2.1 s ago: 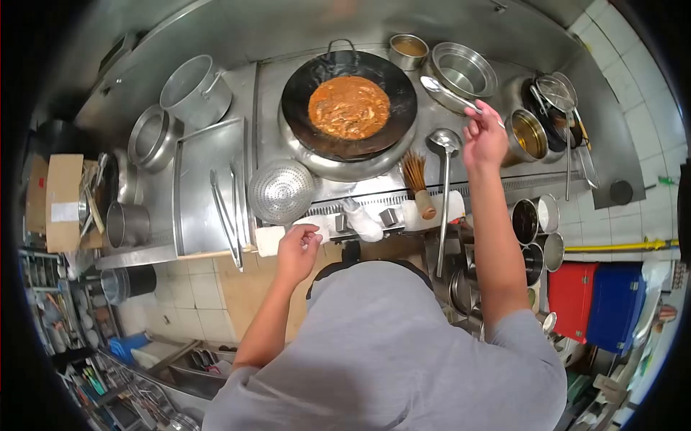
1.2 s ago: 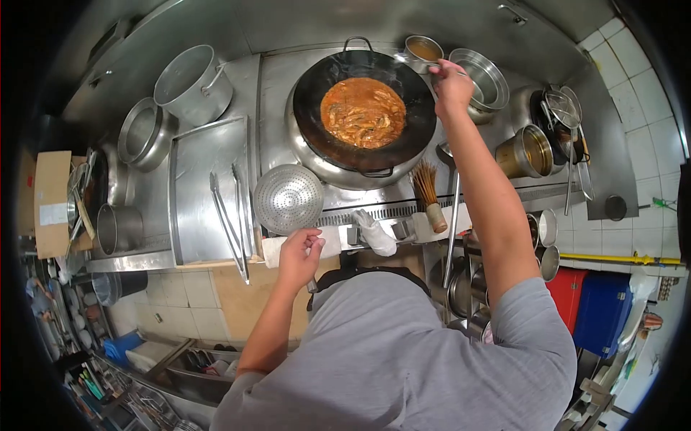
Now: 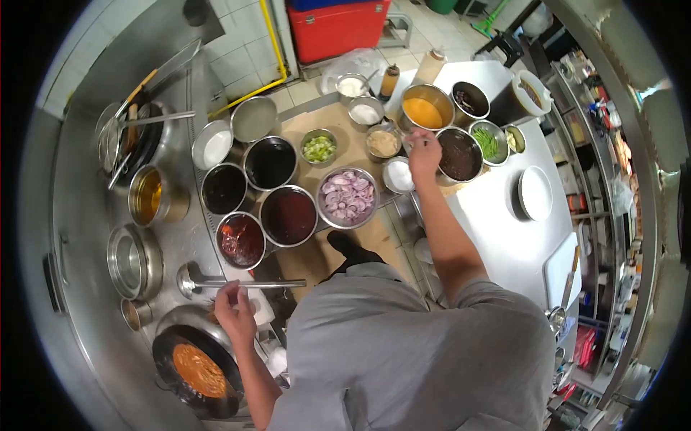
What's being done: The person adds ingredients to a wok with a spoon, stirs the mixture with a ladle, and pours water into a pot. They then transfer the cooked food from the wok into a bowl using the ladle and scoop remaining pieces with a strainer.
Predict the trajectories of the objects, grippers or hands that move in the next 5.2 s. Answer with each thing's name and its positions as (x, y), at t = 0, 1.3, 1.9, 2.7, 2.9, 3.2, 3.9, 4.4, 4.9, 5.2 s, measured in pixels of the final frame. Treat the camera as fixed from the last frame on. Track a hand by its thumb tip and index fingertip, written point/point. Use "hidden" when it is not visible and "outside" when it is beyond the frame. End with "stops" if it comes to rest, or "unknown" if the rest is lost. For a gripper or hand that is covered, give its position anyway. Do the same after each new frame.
small metal spoon: (408, 140) (376, 117) (161, 236) (155, 390) (156, 343) (294, 179) hidden hidden hidden hidden
long steel ladle: (232, 283) (232, 283) (232, 283) (232, 283) (232, 283) (232, 283) (232, 283) (206, 291) (176, 343) (183, 348)
left hand: (242, 290)/(238, 284) (279, 255)/(275, 249) (251, 363)/(246, 360) (280, 419)/(275, 419) (274, 411)/(269, 410) (258, 379)/(253, 375) (267, 324)/(262, 322) (232, 390)/(226, 395) (220, 387)/(229, 385) (221, 384)/(230, 384)
right hand: (419, 132)/(416, 131) (391, 118)/(389, 116) (178, 212)/(173, 212) (151, 385)/(149, 384) (153, 339)/(151, 337) (306, 162)/(305, 163) (315, 283)/(300, 266) (259, 307)/(254, 303) (202, 346)/(186, 342) (197, 349)/(186, 345)

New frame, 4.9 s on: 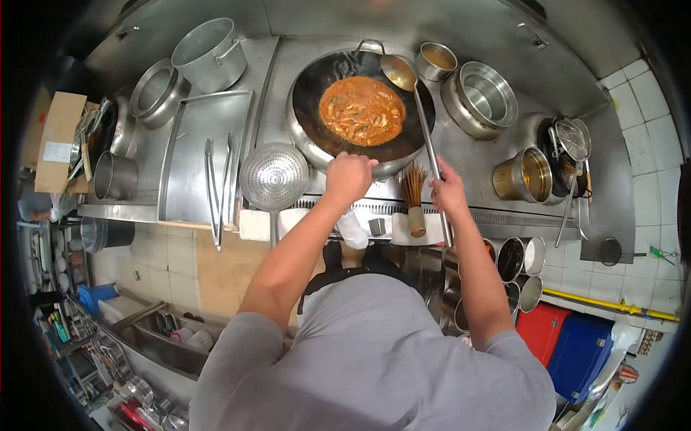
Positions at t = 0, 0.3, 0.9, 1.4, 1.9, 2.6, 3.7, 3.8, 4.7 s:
long steel ladle: (422, 124) (408, 120) (412, 137) (409, 121) (400, 135) (423, 153) (418, 137) (427, 137) (540, 201)
right hand: (431, 182)/(436, 157) (424, 165)/(423, 144) (448, 195)/(440, 169) (425, 166)/(424, 144) (440, 188)/(426, 166) (469, 222)/(463, 193) (446, 210)/(446, 182) (453, 208)/(455, 180) (522, 243)/(531, 229)

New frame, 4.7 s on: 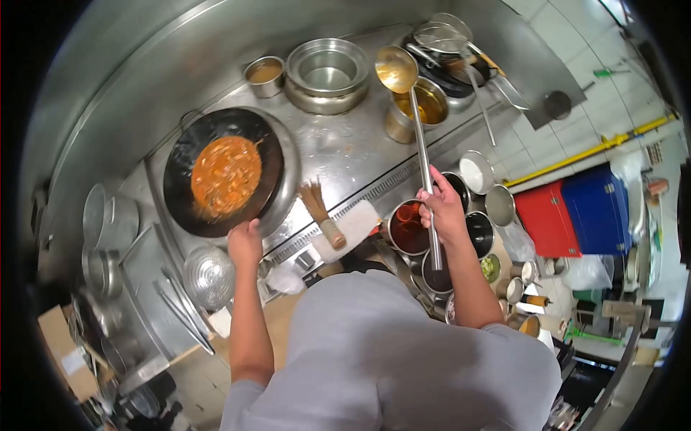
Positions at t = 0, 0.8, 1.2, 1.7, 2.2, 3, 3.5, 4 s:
long steel ladle: (419, 135) (444, 150) (425, 151) (241, 192) (245, 176) (245, 167) (272, 164) (254, 168)
black two-handled wok: (225, 172) (224, 172) (219, 174) (209, 184) stops
right hand: (423, 195)/(430, 168) (444, 189)/(450, 172) (449, 216)/(448, 189) (284, 228)/(273, 205) (289, 198)/(281, 177) (287, 204)/(278, 174) (318, 213)/(307, 182) (282, 200)/(273, 175)

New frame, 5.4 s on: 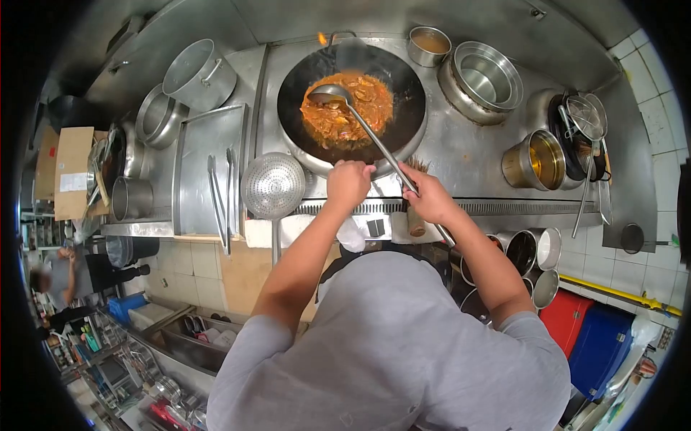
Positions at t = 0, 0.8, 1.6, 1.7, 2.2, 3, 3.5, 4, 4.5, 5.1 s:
long steel ladle: (374, 137) (397, 131) (429, 148) (433, 145) (438, 162) (455, 69) (508, 107) (536, 146) (544, 147) (531, 129)
left hand: (372, 167)/(363, 174) (371, 169)/(362, 175) (368, 168)/(358, 174) (368, 167)/(359, 172) (370, 168)/(360, 173) (367, 166)/(357, 173) (374, 167)/(367, 159) (452, 141)/(454, 141) (463, 114)/(464, 118) (459, 121)/(458, 123)
right hand: (409, 194)/(400, 163) (422, 195)/(419, 166) (438, 207)/(444, 180) (444, 209)/(444, 185) (440, 222)/(447, 194) (451, 67)/(445, 70) (500, 112)/(500, 112) (546, 172)/(536, 161) (539, 171)/(540, 158) (538, 139)/(533, 136)

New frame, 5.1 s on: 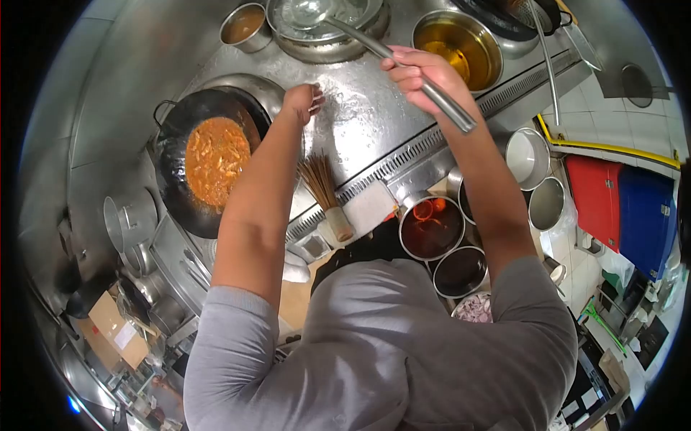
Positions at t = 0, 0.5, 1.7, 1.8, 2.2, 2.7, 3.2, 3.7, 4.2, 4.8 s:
long steel ladle: (376, 47) (455, 78) (358, 104) (356, 78) (340, 42) (352, 119) (349, 98) outside outside (315, 22)
left hand: (316, 85)/(320, 86) (336, 49)/(335, 48) (298, 122)/(301, 119) (298, 135)/(299, 132) (311, 141)/(315, 138) (321, 169)/(327, 166) (263, 253)/(262, 249) (253, 293)/(253, 292) (248, 304)/(249, 302) (242, 299)/(241, 297)
right hand: (398, 53)/(388, 54) (463, 104)/(449, 70) (418, 142)/(394, 115) (401, 121)/(386, 93) (349, 57)/(351, 46) (404, 159)/(385, 128) (382, 167)/(377, 120) outside outside (315, 1)/(322, 1)

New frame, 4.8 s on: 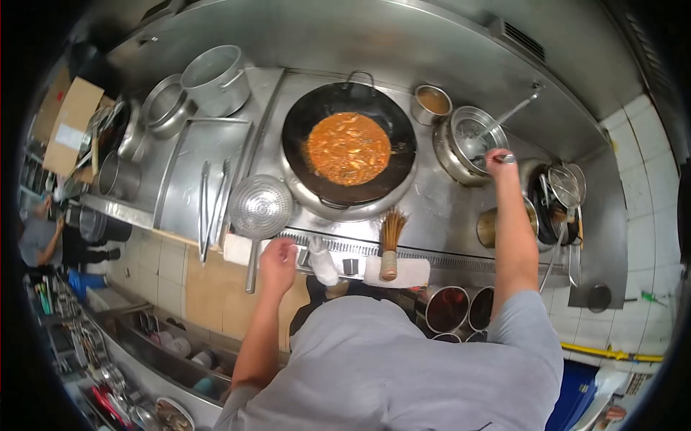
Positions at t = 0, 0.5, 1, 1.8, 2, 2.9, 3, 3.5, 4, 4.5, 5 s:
long steel ladle: (486, 154) (499, 93) (448, 231) (438, 262) (474, 235) (513, 200) (517, 211) (493, 244) (465, 254) (497, 260) (514, 275)
perforated steel strainer: (260, 209) (260, 209) (260, 209) (261, 210) (258, 210) (447, 206) (452, 204) (467, 203) (463, 203) (287, 196) (257, 210)
left hand: (293, 247)/(291, 245) (330, 228)/(327, 222) (317, 231)/(315, 225) (256, 265)/(253, 262) (250, 264)/(256, 263) (422, 240)/(420, 241) (436, 228)/(433, 232) (447, 223)/(442, 223) (402, 249)/(413, 218) (291, 300)/(286, 281) (265, 279)/(266, 278)
right hand: (498, 146)/(499, 150) (493, 121)/(504, 106) (428, 266)/(444, 248) (417, 290)/(435, 278) (450, 258)/(468, 248) (524, 214)/(518, 212) (529, 231)/(523, 227) (471, 276)/(484, 263) (446, 285)/(464, 268) (462, 300)/(486, 284) (491, 305)/(510, 287)

